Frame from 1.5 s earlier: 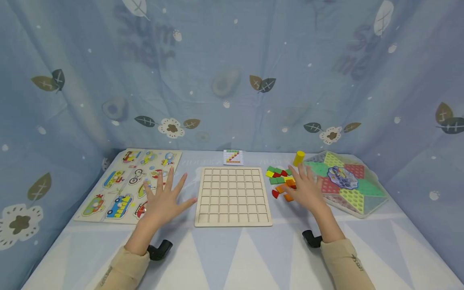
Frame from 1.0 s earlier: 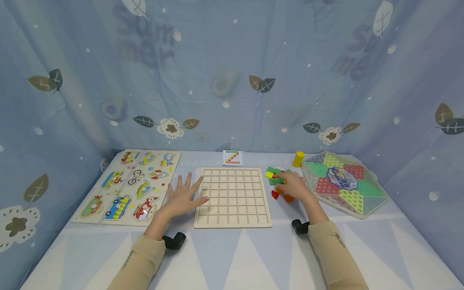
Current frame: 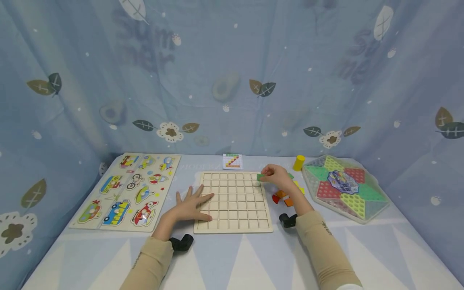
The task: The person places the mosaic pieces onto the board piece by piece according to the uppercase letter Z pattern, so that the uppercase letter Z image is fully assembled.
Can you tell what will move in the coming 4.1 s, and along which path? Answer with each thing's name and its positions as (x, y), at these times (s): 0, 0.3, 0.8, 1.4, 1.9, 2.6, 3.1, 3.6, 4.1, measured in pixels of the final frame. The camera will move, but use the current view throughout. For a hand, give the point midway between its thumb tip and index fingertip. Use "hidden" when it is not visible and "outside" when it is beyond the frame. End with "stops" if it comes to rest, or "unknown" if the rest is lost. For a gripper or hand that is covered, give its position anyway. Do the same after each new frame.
green square tile: (260, 177) (233, 173) (216, 174) stops
green square tile: (271, 173) (271, 173) (271, 173) (271, 173) (271, 173) (271, 174) (271, 174) (264, 167) (237, 170)
right hand: (259, 178) (231, 172) (214, 171) (215, 173) (229, 166) (256, 165) (268, 173) (261, 165) (234, 168)

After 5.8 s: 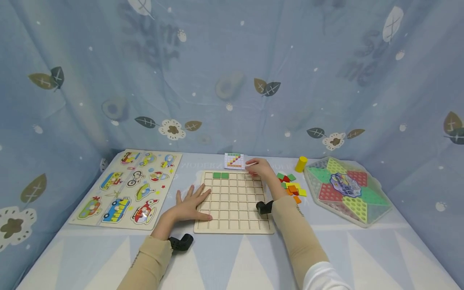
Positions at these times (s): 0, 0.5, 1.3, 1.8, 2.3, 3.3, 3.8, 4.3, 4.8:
green square tile: (281, 176) (280, 175) (280, 175) (267, 170) (246, 171) (233, 176) stops
right hand: (244, 166) (264, 168) (277, 175) (264, 167) (244, 170) (232, 175) (235, 171) (249, 168) (266, 167)

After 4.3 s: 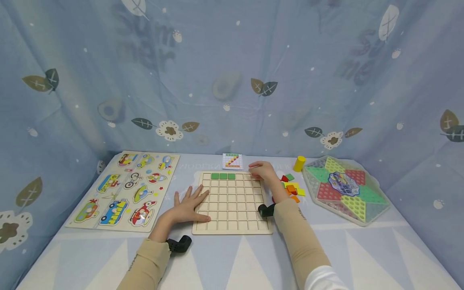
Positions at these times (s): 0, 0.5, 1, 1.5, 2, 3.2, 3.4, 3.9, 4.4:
green square tile: (289, 177) hidden hidden hidden (283, 179) (243, 175) stops
right hand: (247, 168) (265, 167) (280, 171) (281, 174) (281, 176) (240, 173) (238, 174) (237, 175) (241, 168)

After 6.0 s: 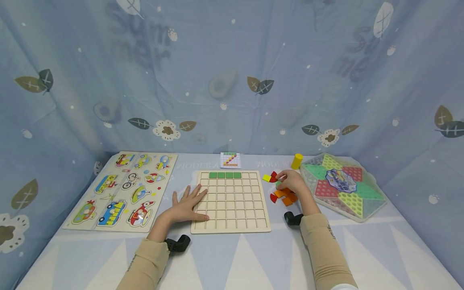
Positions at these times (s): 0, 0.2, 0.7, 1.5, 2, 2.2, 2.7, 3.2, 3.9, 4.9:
green square tile: (278, 184) (278, 183) (263, 174) (246, 173) stops
red quarter-circle tile: (274, 174) (274, 174) (274, 174) (274, 174) (274, 174) (274, 174) (274, 174) (274, 174) (274, 172) (247, 180)
right hand: (275, 183) (274, 182) (259, 172) (244, 172) (243, 174) (243, 173) (256, 170) (270, 171) (270, 174) (245, 179)

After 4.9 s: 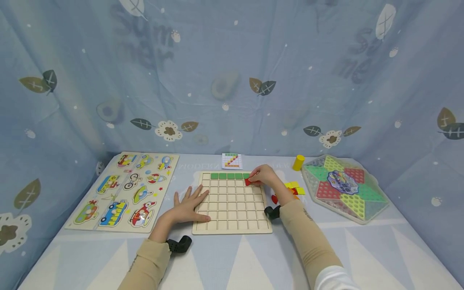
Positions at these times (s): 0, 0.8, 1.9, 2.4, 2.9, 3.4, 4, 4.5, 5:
yellow square tile: hidden hidden (268, 178) (268, 178) (254, 176) (241, 180) stops
right hand: (247, 180) (248, 178) (265, 178) (265, 179) (252, 176) (239, 178) (238, 181) (243, 179) (258, 177)

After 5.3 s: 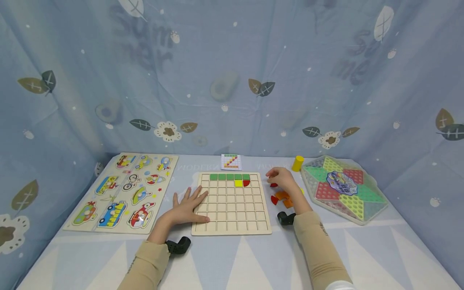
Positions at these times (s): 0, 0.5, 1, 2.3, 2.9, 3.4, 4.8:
red quarter-circle tile: (273, 184) (274, 183) (269, 181) (240, 190) stops
right hand: (265, 178) (271, 184) (268, 181) (238, 188) (238, 190) (241, 185) (283, 181)

